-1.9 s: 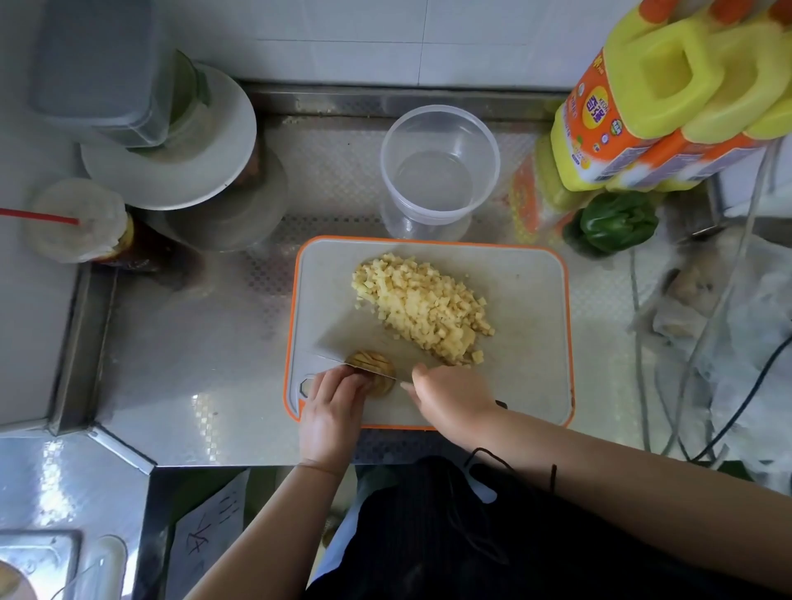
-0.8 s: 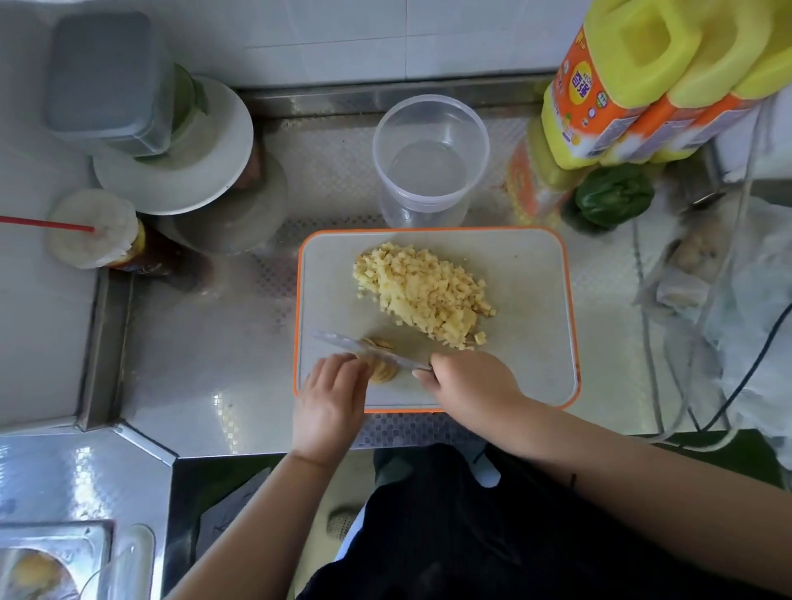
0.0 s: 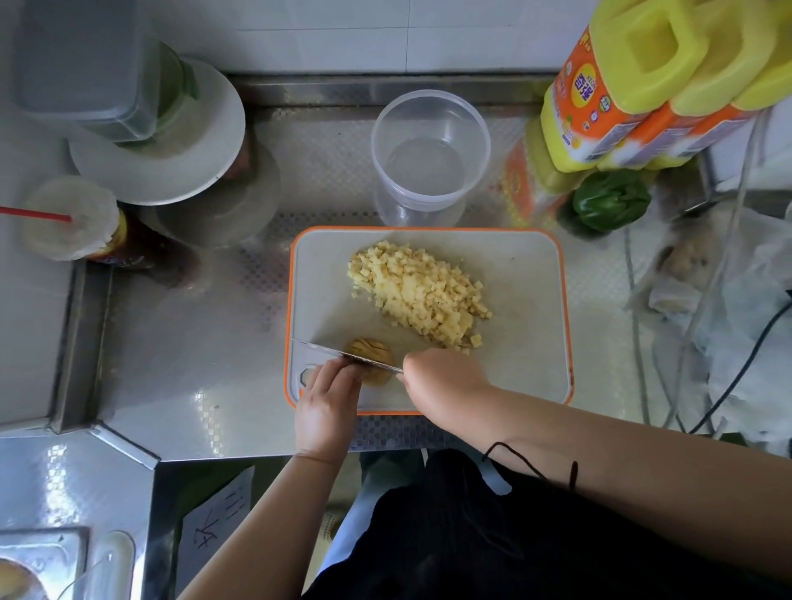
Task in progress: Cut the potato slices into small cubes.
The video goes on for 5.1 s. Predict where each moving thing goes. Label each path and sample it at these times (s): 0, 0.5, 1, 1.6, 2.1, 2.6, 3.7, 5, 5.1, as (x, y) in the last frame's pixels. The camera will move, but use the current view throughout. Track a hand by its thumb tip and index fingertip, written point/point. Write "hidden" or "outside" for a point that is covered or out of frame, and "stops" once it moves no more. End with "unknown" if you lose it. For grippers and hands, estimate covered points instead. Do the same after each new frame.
cleaver with black handle: (365, 360) (386, 369) (389, 366) (360, 359) (354, 359) (382, 375) (361, 365) (349, 372) (350, 369)
left hand: (351, 370)/(357, 370) (374, 328)/(367, 338) (395, 309)/(377, 325) (352, 377)/(357, 371) (350, 375)/(357, 374) (376, 333)/(364, 346) (353, 379)/(354, 377) stops
right hand: (423, 370)/(424, 379) (412, 369)/(423, 374) (408, 364)/(435, 380) (404, 372)/(433, 389) (404, 374)/(412, 384) (399, 376)/(414, 385) (404, 381)/(429, 395) (399, 421)/(420, 415) (392, 406)/(416, 409)

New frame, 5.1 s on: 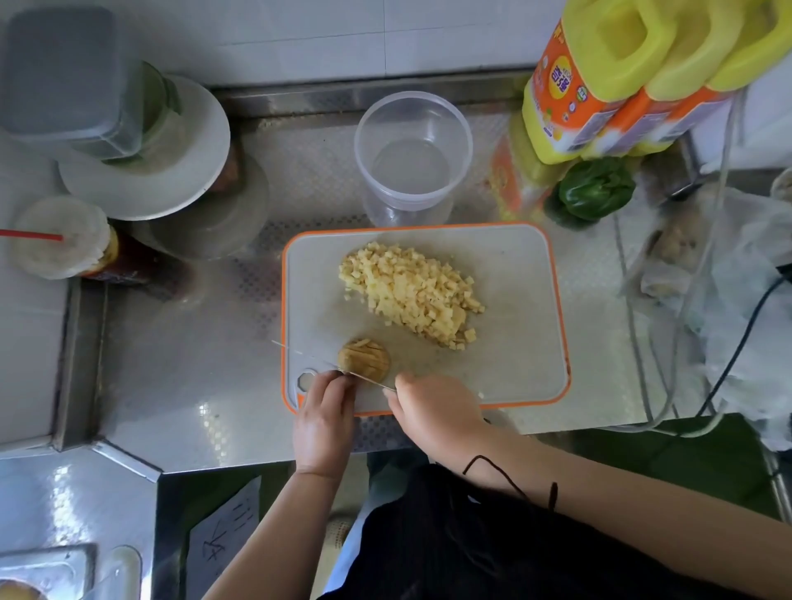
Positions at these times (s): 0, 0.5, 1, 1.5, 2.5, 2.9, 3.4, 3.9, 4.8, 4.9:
cleaver with black handle: (346, 371) (398, 328) (420, 329) (411, 336) (403, 344) (397, 340) (397, 327) (396, 343) (399, 330) (392, 338)
stack of potato slices: (365, 361) (369, 364) (380, 357) (393, 349) (395, 350) (395, 349) (391, 359) (396, 344) (390, 353) (394, 345)
left hand: (348, 384)/(349, 382) (364, 397)/(361, 335) (384, 375)/(371, 340) (398, 360)/(388, 350) (395, 359)/(387, 360) (403, 365)/(389, 360) (401, 361)/(390, 355) (396, 361)/(389, 360) (393, 358)/(387, 359) (390, 358)/(385, 358)
right hand: (390, 406)/(414, 407) (436, 355)/(463, 371) (457, 356)/(481, 374) (448, 354)/(468, 363) (435, 360)/(460, 376) (440, 364)/(450, 370) (426, 350)/(447, 363) (435, 360)/(458, 374) (430, 356)/(460, 371) (429, 362)/(458, 378)

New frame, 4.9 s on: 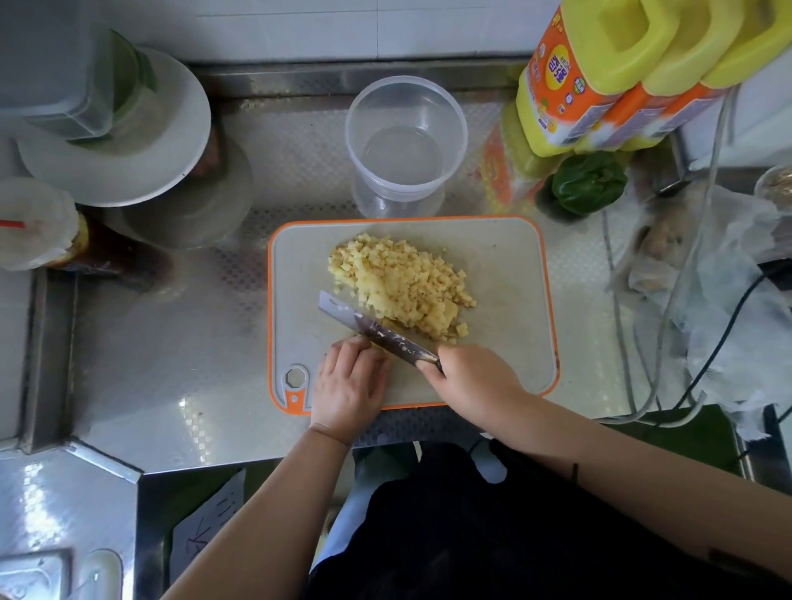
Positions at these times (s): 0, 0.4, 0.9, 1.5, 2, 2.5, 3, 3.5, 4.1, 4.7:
cleaver with black handle: (384, 334) (375, 342) (369, 334) (377, 345) (371, 347) (371, 339) (366, 349) (372, 335) (368, 354) (368, 335)
left hand: (382, 353)/(375, 353) (378, 356)/(374, 353) (378, 356)/(373, 353) (373, 357)/(368, 352) (371, 358)/(365, 353) (371, 360)/(365, 357) (369, 362)/(367, 359) (366, 363)/(365, 361) (361, 371)/(364, 367) (356, 376)/(362, 369)
right hand: (421, 358)/(451, 374) (417, 362)/(435, 375) (406, 361)/(422, 366) (414, 370)/(434, 382) (410, 375)/(423, 377) (407, 366)/(429, 381) (410, 375)/(423, 381) (400, 364)/(420, 374) (407, 377)/(430, 391) (394, 365)/(418, 379)

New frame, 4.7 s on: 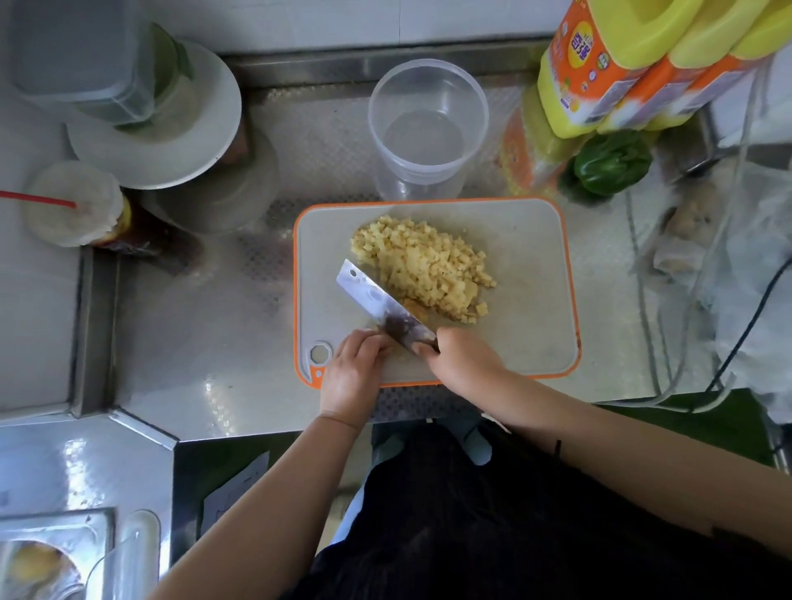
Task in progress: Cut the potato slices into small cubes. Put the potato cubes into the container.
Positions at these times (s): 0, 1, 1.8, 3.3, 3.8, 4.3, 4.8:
cleaver with black handle: (390, 312) (367, 319) (476, 261) (465, 305) (534, 297) (542, 281) (489, 276)
portion of diced potato: (423, 266) (423, 266) (423, 266) (423, 266) (423, 266) (423, 266) (466, 271)
left hand: (378, 353)/(383, 347) (375, 348)/(374, 354) (399, 344)/(418, 284) (430, 335)/(461, 282) (396, 286)/(398, 273) (411, 269)/(397, 246) (441, 248)/(421, 217)
right hand: (415, 341)/(439, 355) (407, 353)/(417, 357) (471, 300)/(484, 331) (486, 347)/(522, 332) (559, 332)/(568, 330) (560, 303)/(555, 318) (495, 291)/(491, 308)

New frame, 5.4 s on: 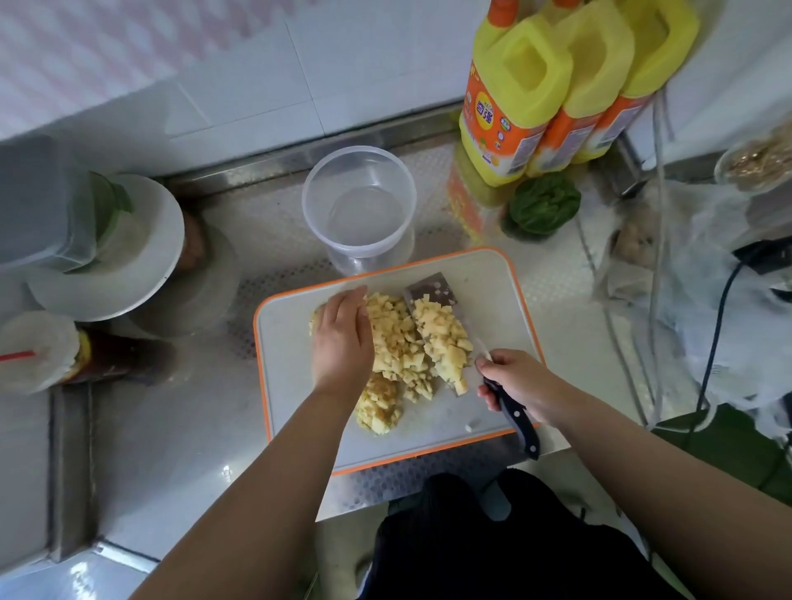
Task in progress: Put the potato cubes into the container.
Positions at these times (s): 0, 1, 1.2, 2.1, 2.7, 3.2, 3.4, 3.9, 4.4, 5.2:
cleaver with black handle: (455, 344) (467, 296) (438, 252) (425, 219) (435, 210) (424, 201) (424, 206) (439, 223) (461, 228) (469, 329)
portion of diced potato: (442, 339) (463, 288) (425, 235) (388, 206) (364, 189) stops
left hand: (358, 308)/(361, 290) (376, 256)/(378, 245) (344, 251)/(345, 236) (413, 191)/(424, 171) (367, 188)/(375, 160) (423, 253)/(422, 214) (393, 229)/(386, 203) (387, 208)/(392, 181) (391, 199)/(378, 199) (377, 301)/(373, 282)
right hand: (476, 360)/(489, 372) (490, 316)/(501, 331) (459, 267)/(466, 277) (425, 205)/(419, 211) (456, 206)/(455, 213) (446, 191)/(436, 202) (456, 201)/(447, 209) (461, 208)/(459, 207) (480, 219)/(504, 263) (484, 352)/(493, 369)

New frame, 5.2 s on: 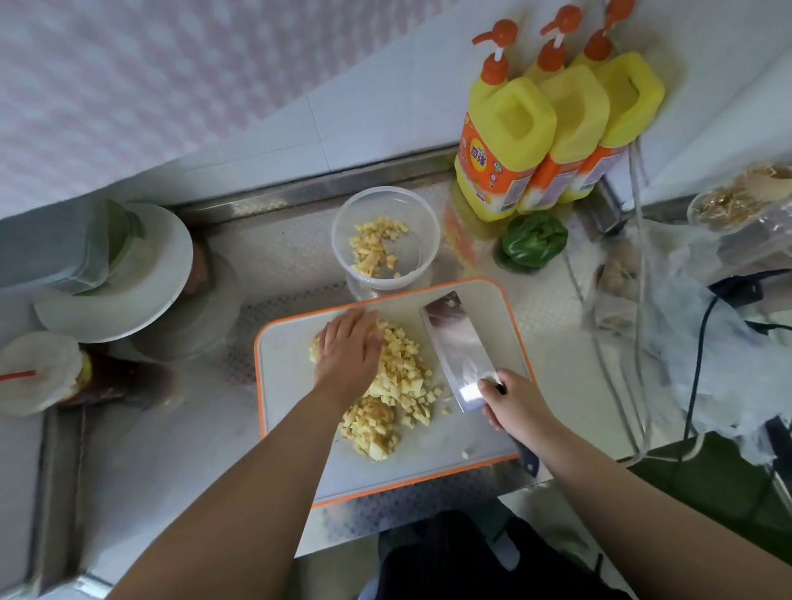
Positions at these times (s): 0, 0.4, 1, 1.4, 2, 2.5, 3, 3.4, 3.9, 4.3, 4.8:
cleaver with black handle: (464, 356) (419, 357) (438, 368) (451, 361) (419, 263) (412, 248) (414, 239) (421, 224) (431, 234) (439, 246) (475, 262)
portion of diced potato: (402, 370) (395, 363) (418, 355) (431, 351) (382, 240) (371, 217) (375, 217) stops
left hand: (375, 329)/(372, 311) (367, 329)/(365, 308) (352, 328)/(361, 323) (346, 327)/(356, 318) (332, 251)/(343, 240) (377, 241)/(382, 218) (407, 222)/(409, 202) (372, 220)/(387, 215) (378, 258)/(390, 212) (389, 251)/(411, 204) (374, 243)/(367, 253)
right hand: (479, 380)/(488, 396) (424, 373)/(428, 363) (467, 386)/(472, 389) (476, 375)/(491, 385) (440, 277)/(443, 282) (408, 242)/(414, 249) (413, 229)/(411, 234) (437, 222)/(444, 226) (448, 231)/(454, 239) (453, 241)/(463, 253) (500, 263)/(509, 286)

